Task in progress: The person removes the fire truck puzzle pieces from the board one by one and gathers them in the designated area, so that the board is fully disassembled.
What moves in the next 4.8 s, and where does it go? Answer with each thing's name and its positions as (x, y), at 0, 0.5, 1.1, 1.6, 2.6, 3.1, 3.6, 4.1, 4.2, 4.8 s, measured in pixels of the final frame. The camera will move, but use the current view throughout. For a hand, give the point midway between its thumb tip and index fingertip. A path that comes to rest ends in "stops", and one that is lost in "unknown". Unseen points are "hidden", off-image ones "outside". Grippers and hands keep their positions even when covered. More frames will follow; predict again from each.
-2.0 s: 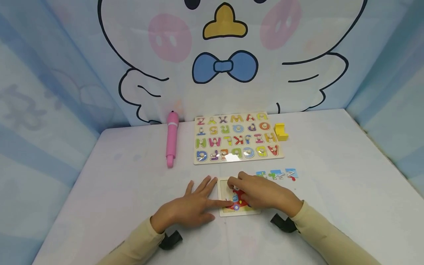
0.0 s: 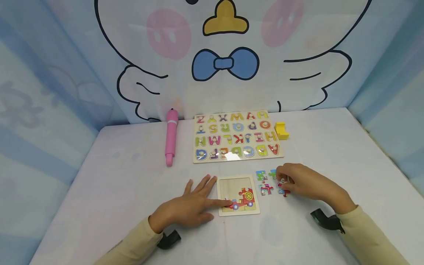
right hand: (279, 185) (280, 186) (277, 185) (277, 185) (272, 181) (242, 193) (244, 194) (245, 195) (244, 194) (245, 191)

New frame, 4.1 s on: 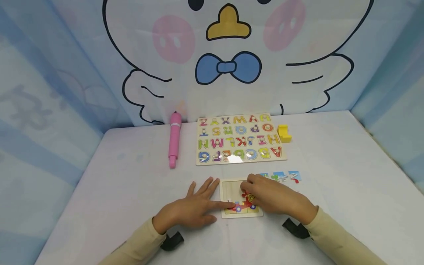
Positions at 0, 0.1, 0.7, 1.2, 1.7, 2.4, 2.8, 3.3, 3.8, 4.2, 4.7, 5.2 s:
red puzzle piece with yellow hose reel: (250, 198) (250, 198) (250, 197) (251, 197) (252, 191) (302, 190) stops
right hand: (247, 197) (247, 197) (247, 194) (248, 193) (251, 187) (297, 188) (297, 190) (294, 189) (294, 190) (293, 190) (287, 187) (244, 194)

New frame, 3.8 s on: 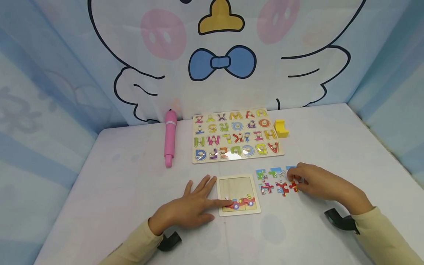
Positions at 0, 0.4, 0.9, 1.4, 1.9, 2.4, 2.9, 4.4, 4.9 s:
corner puzzle piece with red truck bumper: (227, 207) (227, 207) (227, 207) (227, 207) (227, 207) (227, 207) (227, 204) (228, 204) (237, 184)
right hand: (291, 185) (291, 185) (285, 183) (241, 191) (232, 201) (231, 202) (231, 202) (228, 199) (237, 183)

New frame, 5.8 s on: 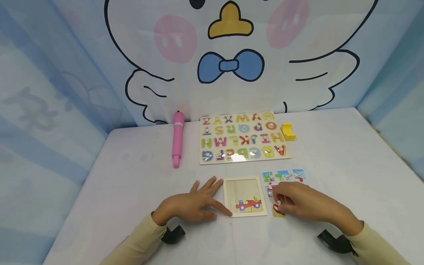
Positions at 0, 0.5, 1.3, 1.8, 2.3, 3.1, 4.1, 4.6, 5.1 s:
right hand: (276, 206) (272, 204) (271, 203) (271, 202) (254, 194) (246, 202) stops

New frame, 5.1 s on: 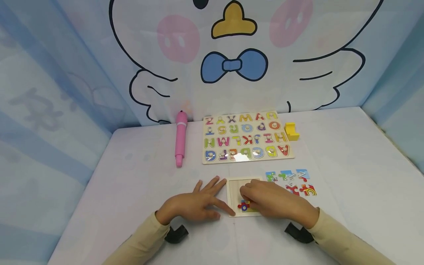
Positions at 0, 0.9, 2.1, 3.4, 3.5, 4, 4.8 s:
edge puzzle piece with blue front wheel: (245, 207) (245, 208) (273, 179) (296, 209) stops
right hand: (248, 203) (248, 203) (276, 183) (296, 207) (297, 207) (297, 207) (286, 198)

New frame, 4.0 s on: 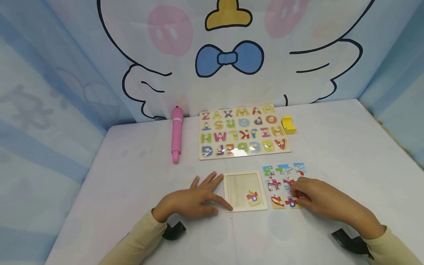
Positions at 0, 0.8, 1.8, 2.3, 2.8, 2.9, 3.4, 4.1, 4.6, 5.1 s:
corner puzzle piece with blue rear wheel: (254, 198) (254, 198) (255, 198) (256, 199) (256, 199) (255, 199) (254, 199) (266, 191) (317, 194) (313, 199)
right hand: (294, 200) (283, 192) (254, 196) (257, 192) (256, 195) (255, 195) (252, 195) (264, 191) (311, 191) (308, 196)

